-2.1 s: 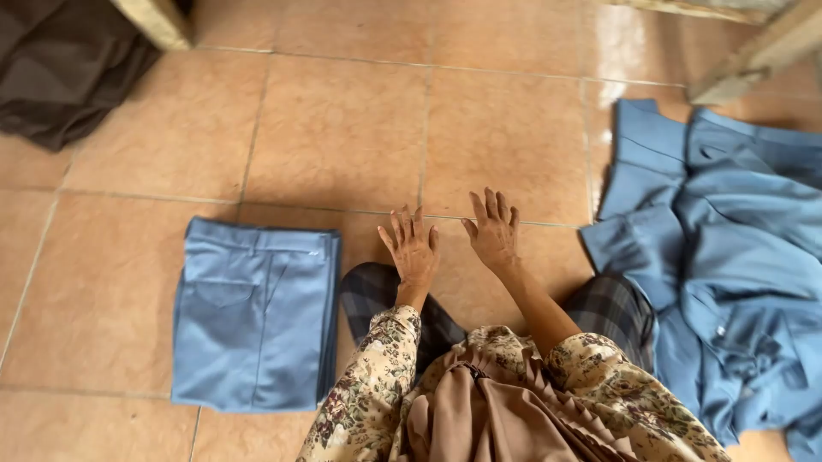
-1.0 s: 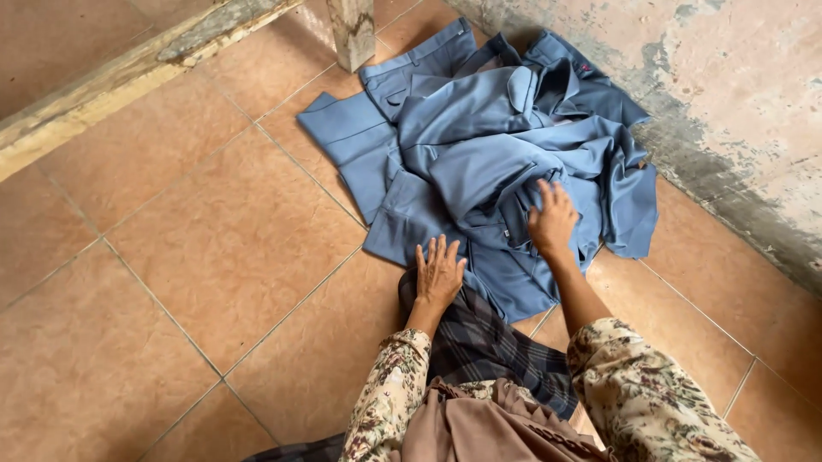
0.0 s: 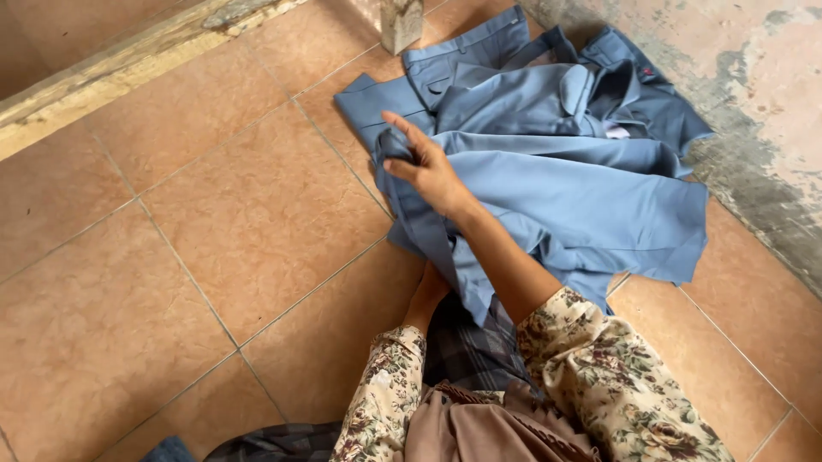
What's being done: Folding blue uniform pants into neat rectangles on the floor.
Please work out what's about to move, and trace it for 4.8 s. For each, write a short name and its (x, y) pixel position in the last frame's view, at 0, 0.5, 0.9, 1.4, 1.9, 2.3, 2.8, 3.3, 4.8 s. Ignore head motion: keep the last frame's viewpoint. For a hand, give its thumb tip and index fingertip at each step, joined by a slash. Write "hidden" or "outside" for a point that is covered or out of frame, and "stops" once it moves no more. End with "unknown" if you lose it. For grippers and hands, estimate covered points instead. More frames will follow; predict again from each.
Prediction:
blue uniform pants: (546, 205) (501, 228) (496, 231) (484, 253) (461, 259) (398, 270) (385, 268) (324, 277) (334, 277)
left hand: (448, 389)/(442, 388) (345, 280)/(336, 278) (360, 286)/(357, 289) (321, 287)/(327, 297) (258, 337)/(268, 350) (250, 329)/(274, 346) (201, 373)/(225, 379) (239, 373)/(254, 391) (327, 298)/(341, 309)
right hand: (384, 169)/(385, 117) (397, 297)/(384, 257) (377, 248)/(378, 236) (348, 307)/(341, 292) (327, 328)/(308, 312) (268, 353)/(260, 354) (344, 325)/(326, 320) (321, 291)/(310, 289) (382, 319)/(375, 300)

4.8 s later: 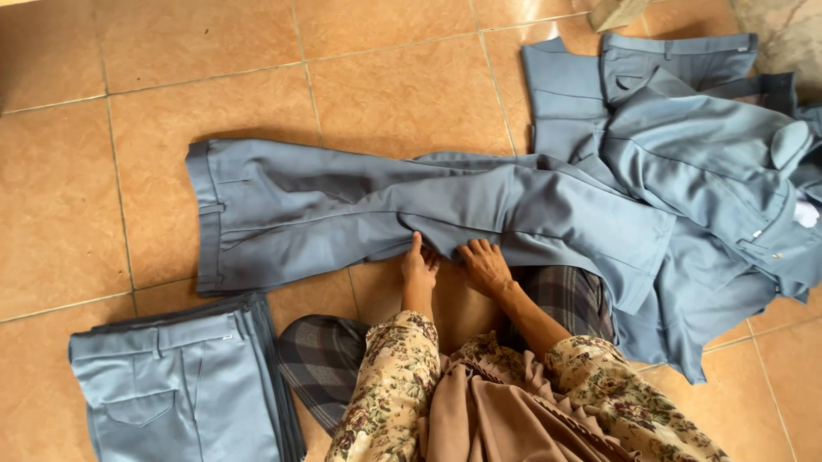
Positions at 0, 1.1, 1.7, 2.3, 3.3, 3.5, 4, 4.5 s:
blue uniform pants: (430, 212) (339, 219) (342, 216) (344, 199) (332, 217) (336, 215) (345, 208) (345, 209)
left hand: (417, 229)/(419, 244) (363, 260)/(345, 244) (335, 249)/(336, 259) (283, 179)/(286, 191) (305, 255)/(314, 263) (308, 242)/(319, 267) (340, 253)/(343, 270) (359, 248)/(358, 240)
right hand: (459, 271)/(461, 250) (476, 239)/(501, 227) (497, 229)/(507, 224) (504, 178)/(520, 149) (479, 231)/(491, 234) (475, 223)/(486, 220) (523, 214)/(534, 202) (510, 227)/(519, 220)

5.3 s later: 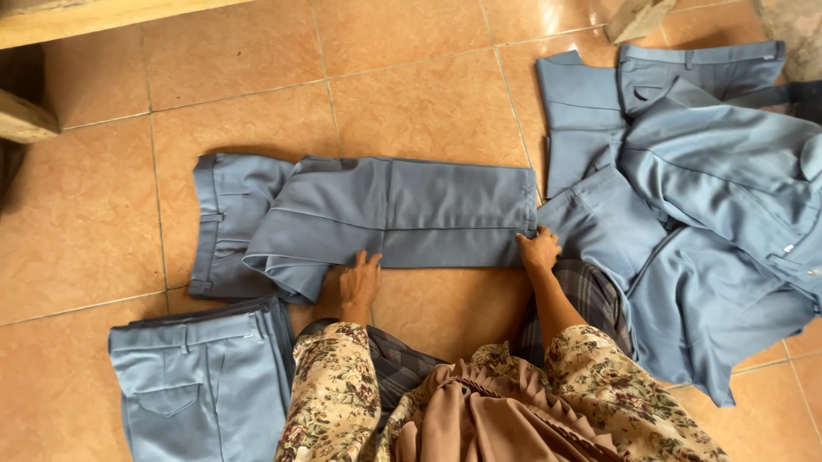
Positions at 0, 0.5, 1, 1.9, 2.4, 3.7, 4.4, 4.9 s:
blue uniform pants: (360, 218) (365, 221) (435, 238) (379, 230) (384, 227) (416, 225) (413, 231) (364, 253)
left hand: (379, 269)/(380, 258) (404, 245)/(391, 224) (522, 268)/(522, 241) (389, 253)/(377, 246) (399, 282)/(391, 247) (344, 258)/(337, 257) (351, 278)/(333, 277) (344, 276)/(337, 269)
right hand: (516, 234)/(538, 229) (533, 207)/(547, 197) (639, 186)/(646, 161) (519, 243)/(541, 229) (535, 236)/(536, 228) (444, 300)/(442, 273) (436, 311)/(444, 272) (437, 313)/(416, 286)

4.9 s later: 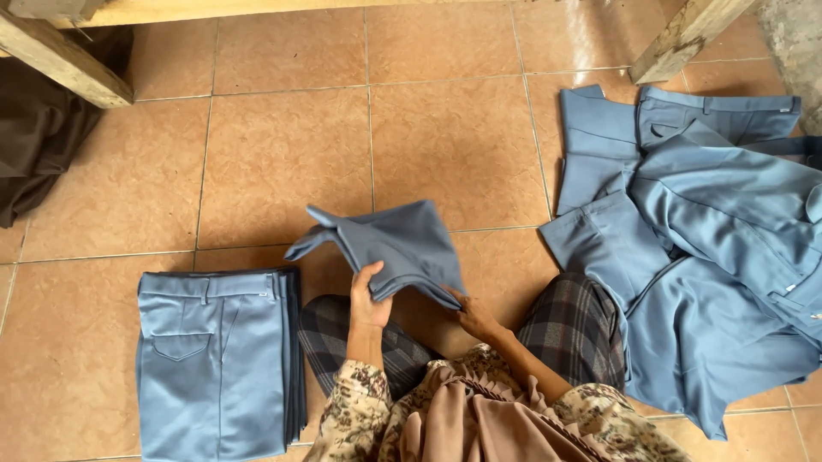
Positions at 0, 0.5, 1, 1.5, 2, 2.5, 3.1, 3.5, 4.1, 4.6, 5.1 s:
blue uniform pants: (392, 250) (446, 243) (441, 253) (373, 243) (201, 353) (198, 361) (201, 336) stops
left hand: (382, 261)/(374, 255) (460, 302)/(453, 340) (435, 285)/(421, 282) (321, 274)/(306, 266) (194, 444)/(174, 452) (204, 454)/outside (249, 338)/(208, 334) (353, 266)/(329, 248) (506, 256)/(498, 229) (599, 300)/(609, 276) (604, 291)/(615, 276)
right hand: (457, 315)/(439, 286) (475, 291)/(464, 296) (492, 277)/(483, 283) (435, 169)/(442, 167) (251, 291)/(270, 261) (255, 292)/(265, 260) (258, 305)/(241, 279) (366, 250)/(360, 222) (526, 249)/(542, 226) (656, 283)/(689, 271) (760, 260)/(808, 288)

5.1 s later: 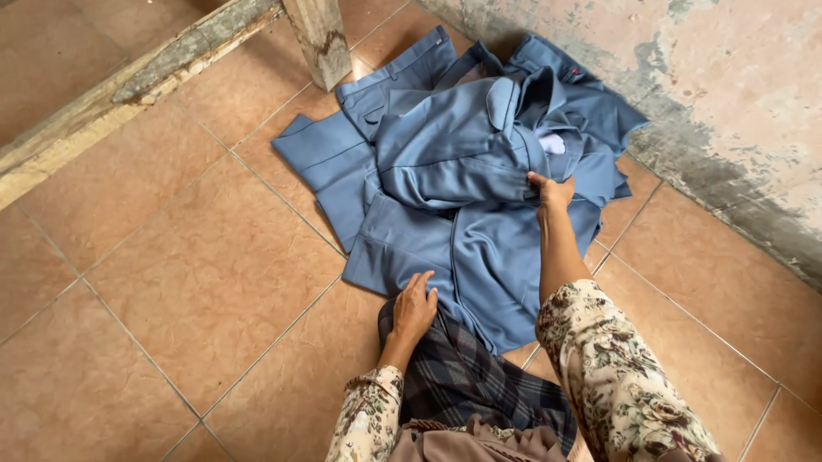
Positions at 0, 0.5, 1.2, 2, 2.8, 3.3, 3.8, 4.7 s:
blue uniform pants: (475, 144) (487, 200) (442, 206) (394, 244) (375, 250) (364, 256) (334, 265) (314, 288)
left hand: (433, 293)/(433, 272) (397, 249)/(393, 238) (377, 297)/(375, 283) (317, 407)/(311, 393) (285, 409)/(290, 401) (256, 384)/(261, 389) (168, 417)/(171, 415) (120, 436)/(130, 437)
right hand: (519, 170)/(562, 164) (412, 261)/(412, 235) (462, 165)/(465, 168) (297, 371)/(266, 343) (281, 402)/(275, 404) (294, 367)/(288, 372) (291, 341)/(293, 332) (279, 363)/(274, 361)

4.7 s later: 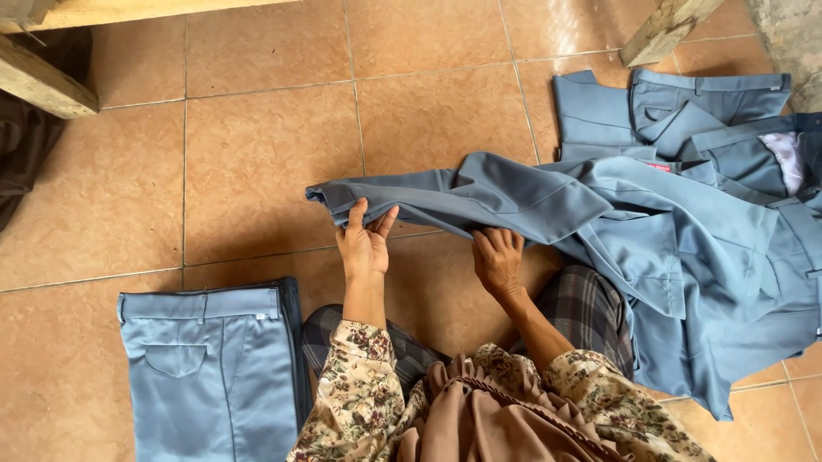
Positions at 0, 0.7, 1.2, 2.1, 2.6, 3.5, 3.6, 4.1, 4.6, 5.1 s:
blue uniform pants: (520, 203) (487, 199) (458, 202) (459, 209) (424, 209) (394, 207) (390, 202) (388, 217) stops
left hand: (363, 199)/(355, 205) (322, 196)/(321, 196) (294, 195)/(294, 197) (331, 256)/(331, 255) (359, 229)/(370, 232) (295, 246)/(306, 257) (286, 246)/(302, 246) (279, 258)/(285, 282) (307, 257)/(306, 278) (317, 263)/(318, 282)
right hand: (472, 237)/(470, 232) (540, 216)/(545, 205) (485, 237)/(487, 234) (440, 249)/(445, 253) (458, 255)/(446, 241) (552, 130)/(550, 125) (566, 97)/(560, 88) (542, 232)/(529, 228) (524, 209)/(544, 201) (540, 198)/(550, 201)

